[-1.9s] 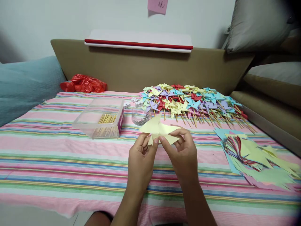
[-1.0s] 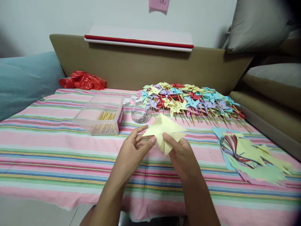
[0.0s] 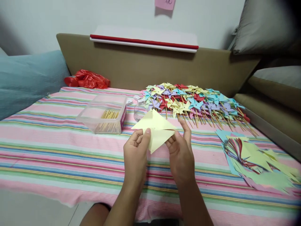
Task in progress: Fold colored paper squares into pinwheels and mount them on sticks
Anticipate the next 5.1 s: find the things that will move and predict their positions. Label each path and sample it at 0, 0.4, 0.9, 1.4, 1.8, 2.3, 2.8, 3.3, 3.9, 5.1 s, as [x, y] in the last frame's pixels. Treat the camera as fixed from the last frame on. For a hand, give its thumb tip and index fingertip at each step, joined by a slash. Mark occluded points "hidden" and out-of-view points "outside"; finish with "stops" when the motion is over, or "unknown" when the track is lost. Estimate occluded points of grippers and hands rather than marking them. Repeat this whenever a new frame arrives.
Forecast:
yellow paper pinwheel: [154, 129] [149, 128] [155, 127] [157, 129] [158, 129] [161, 132] [158, 136] [158, 143] [168, 132] [151, 129]
left hand: [152, 129]/[152, 132] [148, 128]/[146, 131] [155, 130]/[151, 135] [157, 132]/[154, 137] [158, 133]/[155, 139] [162, 138]/[158, 137] [156, 135]/[151, 143] [157, 141]/[151, 150] [164, 139]/[165, 136] [150, 127]/[149, 128]
right hand: [174, 130]/[178, 118] [157, 145]/[151, 140] [159, 135]/[158, 137] [158, 135]/[161, 138] [158, 134]/[163, 138] [160, 136]/[164, 127] [159, 139]/[157, 130] [155, 144]/[154, 140] [168, 133]/[166, 133] [171, 134]/[180, 121]

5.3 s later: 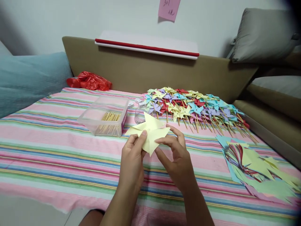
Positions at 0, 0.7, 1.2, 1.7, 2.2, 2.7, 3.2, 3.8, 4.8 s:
yellow paper pinwheel: [150, 132] [160, 133] [160, 134] [163, 142] [169, 134] [162, 135] [149, 134] [154, 133] [159, 134]
left hand: [148, 131]/[147, 130] [159, 135]/[156, 143] [160, 137]/[156, 145] [159, 142]/[154, 153] [165, 141]/[159, 133] [161, 137]/[161, 140] [150, 133]/[150, 137] [157, 136]/[154, 144] [163, 139]/[159, 143]
right hand: [158, 148]/[157, 143] [163, 139]/[163, 141] [163, 138]/[170, 138] [163, 145]/[159, 141] [171, 135]/[166, 130] [163, 136]/[160, 133] [164, 146]/[168, 135] [162, 140]/[162, 141] [162, 140]/[164, 143]

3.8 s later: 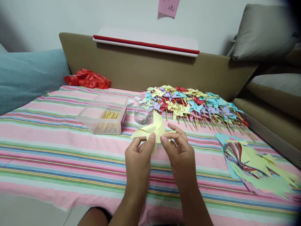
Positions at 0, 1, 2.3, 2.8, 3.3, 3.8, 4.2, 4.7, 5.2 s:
yellow paper pinwheel: [154, 131] [159, 132] [159, 134] [161, 133] [144, 115] [96, 104] [96, 105] [112, 106] [135, 116]
left hand: [157, 134]/[154, 141] [163, 136]/[159, 141] [160, 138]/[154, 149] [162, 137]/[160, 138] [143, 119]/[143, 121] [96, 106]/[98, 106] [96, 106]/[98, 106] [112, 109]/[115, 110] [136, 118]/[135, 120]
right hand: [162, 138]/[162, 139] [162, 137]/[164, 141] [162, 138]/[160, 139] [163, 136]/[161, 137] [177, 130]/[168, 129] [142, 113]/[142, 113] [140, 116]/[141, 114] [169, 126]/[170, 130] [180, 145]/[177, 139]

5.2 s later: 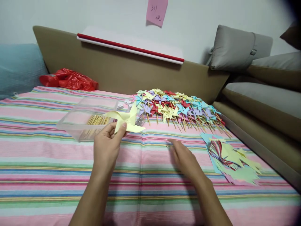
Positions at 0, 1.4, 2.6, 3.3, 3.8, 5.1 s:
yellow paper pinwheel: [127, 121] [161, 136] [165, 139] [167, 140] stops
left hand: [128, 124]/[127, 125] [158, 138]/[157, 142] [165, 142]/[161, 142] [165, 143]/[162, 144] [165, 144]/[162, 145] [165, 144]/[164, 143]
right hand: [171, 148]/[168, 142] [167, 144]/[166, 141] stops

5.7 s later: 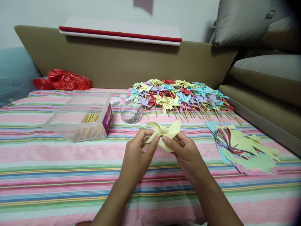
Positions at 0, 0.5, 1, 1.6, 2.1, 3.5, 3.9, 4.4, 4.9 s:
yellow paper pinwheel: [163, 134] [162, 133] [181, 117] [189, 117] [180, 118] [165, 146] [165, 138] [161, 126] [121, 119]
wooden stick: hidden hidden hidden hidden [93, 84] [156, 136] [157, 134] [152, 143] [129, 134]
small metal pin: [161, 135] [161, 134] [181, 119] [188, 117] [179, 119] hidden hidden [160, 127] [121, 119]
left hand: [160, 138]/[158, 137] [161, 137]/[159, 136] [70, 103]/[79, 111] unknown
right hand: [163, 137]/[162, 130] [162, 135]/[163, 128] [180, 119]/[183, 125] [188, 119]/[190, 122] [180, 120]/[181, 126] [165, 138]/[166, 138] [167, 134]/[167, 134] [162, 127]/[163, 120] [140, 149]/[141, 157]

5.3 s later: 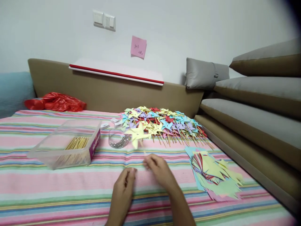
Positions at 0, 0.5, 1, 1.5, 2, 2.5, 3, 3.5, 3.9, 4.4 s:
yellow pre-cut paper square: [212, 167] [212, 167] [212, 167] [212, 167] [212, 166] [212, 162] [217, 158] [208, 157] [215, 159] [233, 150]

